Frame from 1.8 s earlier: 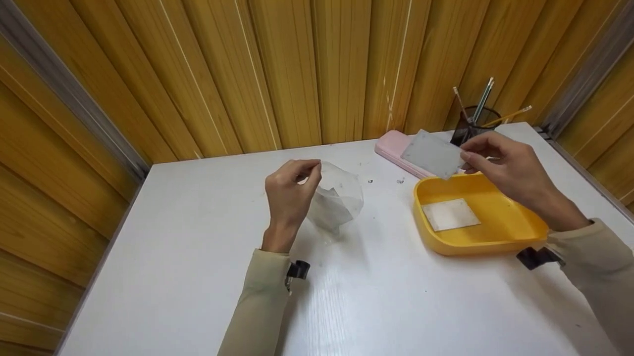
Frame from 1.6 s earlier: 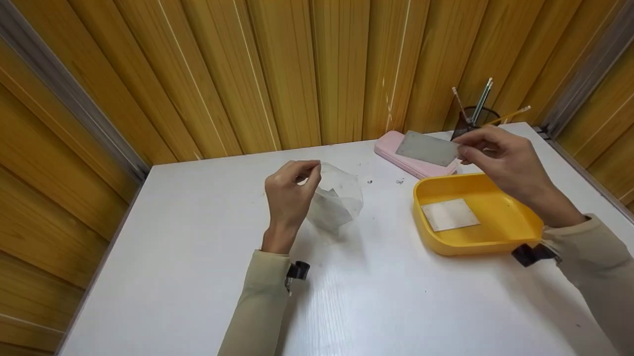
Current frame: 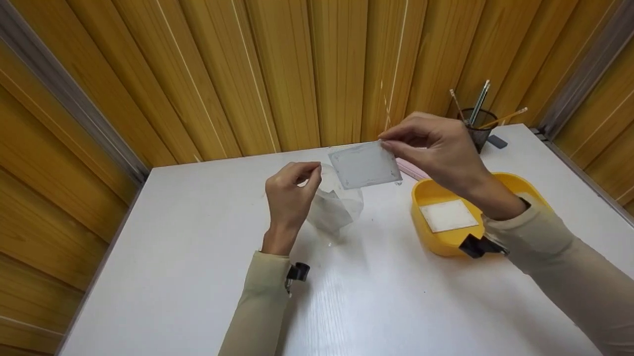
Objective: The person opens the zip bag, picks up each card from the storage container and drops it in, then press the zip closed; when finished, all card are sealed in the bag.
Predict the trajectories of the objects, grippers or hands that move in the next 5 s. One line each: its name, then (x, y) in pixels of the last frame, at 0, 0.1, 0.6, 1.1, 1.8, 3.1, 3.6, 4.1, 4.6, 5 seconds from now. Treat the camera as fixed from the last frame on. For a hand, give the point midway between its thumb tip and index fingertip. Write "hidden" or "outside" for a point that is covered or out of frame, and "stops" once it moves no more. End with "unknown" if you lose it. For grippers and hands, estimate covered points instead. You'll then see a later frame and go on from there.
white card: (365, 165) (363, 168) (354, 183) (345, 191) (338, 197) hidden hidden hidden hidden hidden
right hand: (391, 146) (385, 150) (364, 166) (349, 175) (345, 181) (390, 162) (445, 174) (462, 198) (463, 213) (465, 218)

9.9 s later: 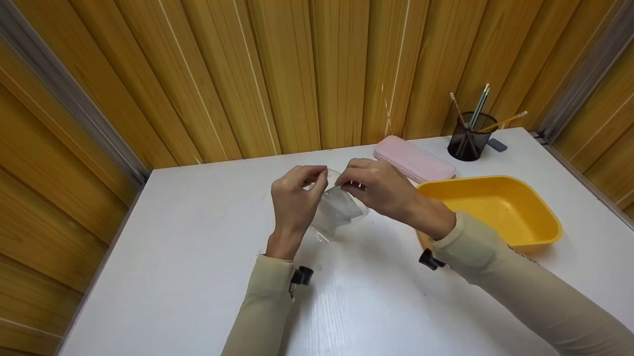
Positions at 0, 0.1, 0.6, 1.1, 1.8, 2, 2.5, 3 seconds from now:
clear plastic zip bag: (336, 208) (336, 207) (335, 207) (332, 200) (340, 197) (342, 195) (345, 198) hidden
left hand: (329, 173) (330, 173) (328, 173) (314, 169) (318, 166) (325, 170) (329, 175) unknown
right hand: (345, 191) (345, 191) (345, 195) (355, 189) (369, 179) (375, 174) (380, 172) unknown

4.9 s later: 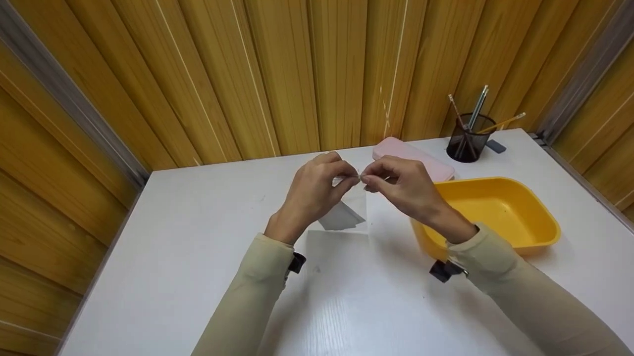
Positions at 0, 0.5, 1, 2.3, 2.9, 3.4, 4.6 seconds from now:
clear plastic zip bag: (340, 205) (342, 205) (342, 208) (354, 208) (356, 208) (354, 208) (343, 213)
left hand: (362, 183) (360, 185) (348, 187) (327, 191) (323, 191) (320, 190) (319, 204)
right hand: (368, 184) (369, 186) (376, 186) (388, 183) (393, 182) (391, 182) (378, 182)

